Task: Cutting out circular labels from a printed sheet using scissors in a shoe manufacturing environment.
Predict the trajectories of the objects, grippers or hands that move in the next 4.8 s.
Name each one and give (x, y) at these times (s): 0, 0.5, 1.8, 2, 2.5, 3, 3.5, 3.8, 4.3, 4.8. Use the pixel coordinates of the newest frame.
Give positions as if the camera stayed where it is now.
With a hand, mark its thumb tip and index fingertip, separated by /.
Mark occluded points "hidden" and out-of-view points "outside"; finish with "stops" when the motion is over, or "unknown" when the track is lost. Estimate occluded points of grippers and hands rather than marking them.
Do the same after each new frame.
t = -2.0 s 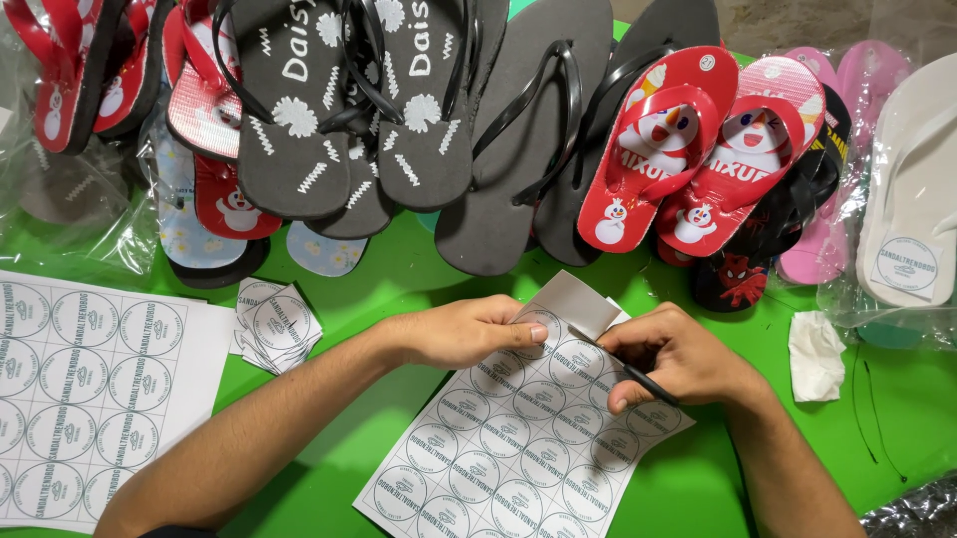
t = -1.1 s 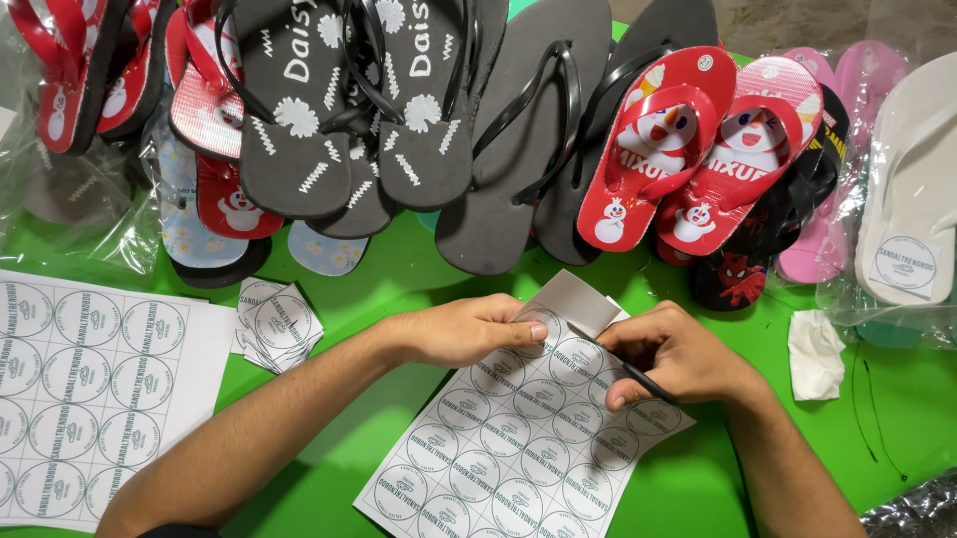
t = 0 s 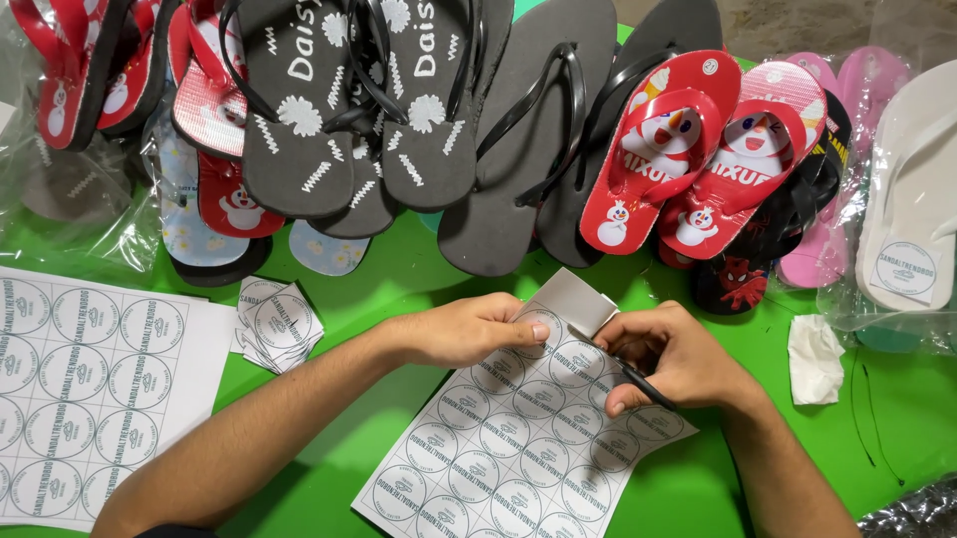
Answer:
right hand: (603, 414)/(601, 365) (599, 414)/(588, 363) (597, 408)/(578, 353) stops

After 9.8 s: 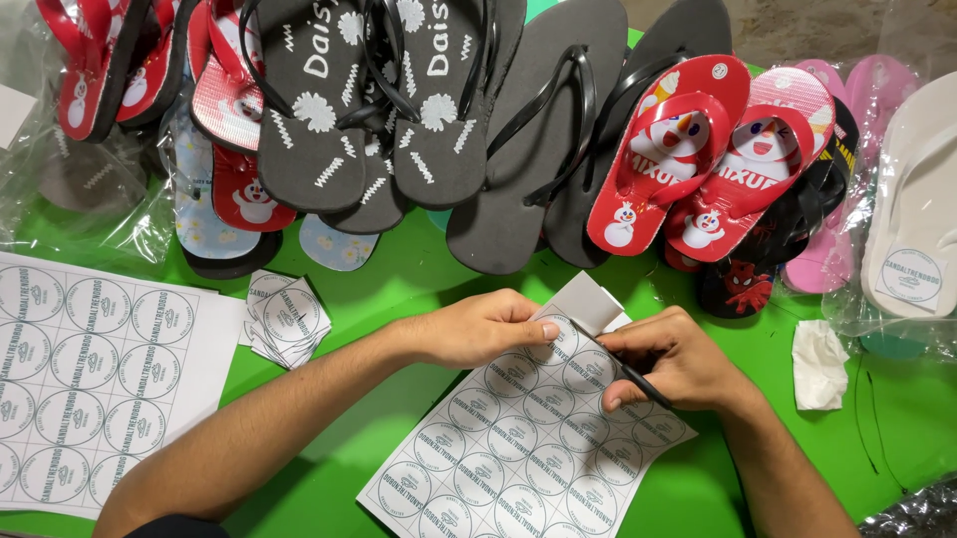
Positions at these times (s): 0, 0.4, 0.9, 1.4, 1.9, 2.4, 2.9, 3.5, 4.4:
left hand: (556, 331)/(545, 370) (557, 330)/(534, 365) (561, 335)/(525, 367) stops

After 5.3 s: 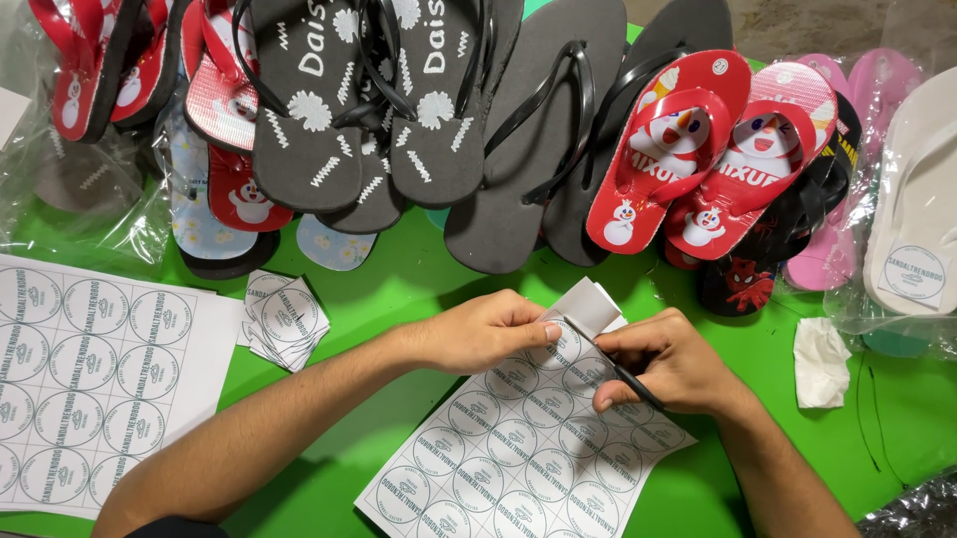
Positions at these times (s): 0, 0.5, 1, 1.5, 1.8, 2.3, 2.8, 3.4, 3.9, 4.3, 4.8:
left hand: (558, 332)/(528, 365) (560, 329)/(533, 362) (554, 334)/(531, 366) (558, 337)/(522, 365) (558, 335)/(522, 363) (562, 333)/(526, 367) (563, 335)/(518, 360) (563, 342)/(516, 363) (564, 338)/(518, 360) (565, 341)/(517, 361) (561, 345)/(508, 359)
right hand: (592, 404)/(582, 357) (589, 407)/(581, 363) (590, 408)/(592, 357) (587, 409)/(598, 363) (588, 406)/(600, 364) (591, 404)/(603, 361) (589, 407)/(600, 360) (577, 413)/(590, 362) (592, 413)/(595, 361) (591, 415)/(591, 361) (576, 410)/(586, 364)

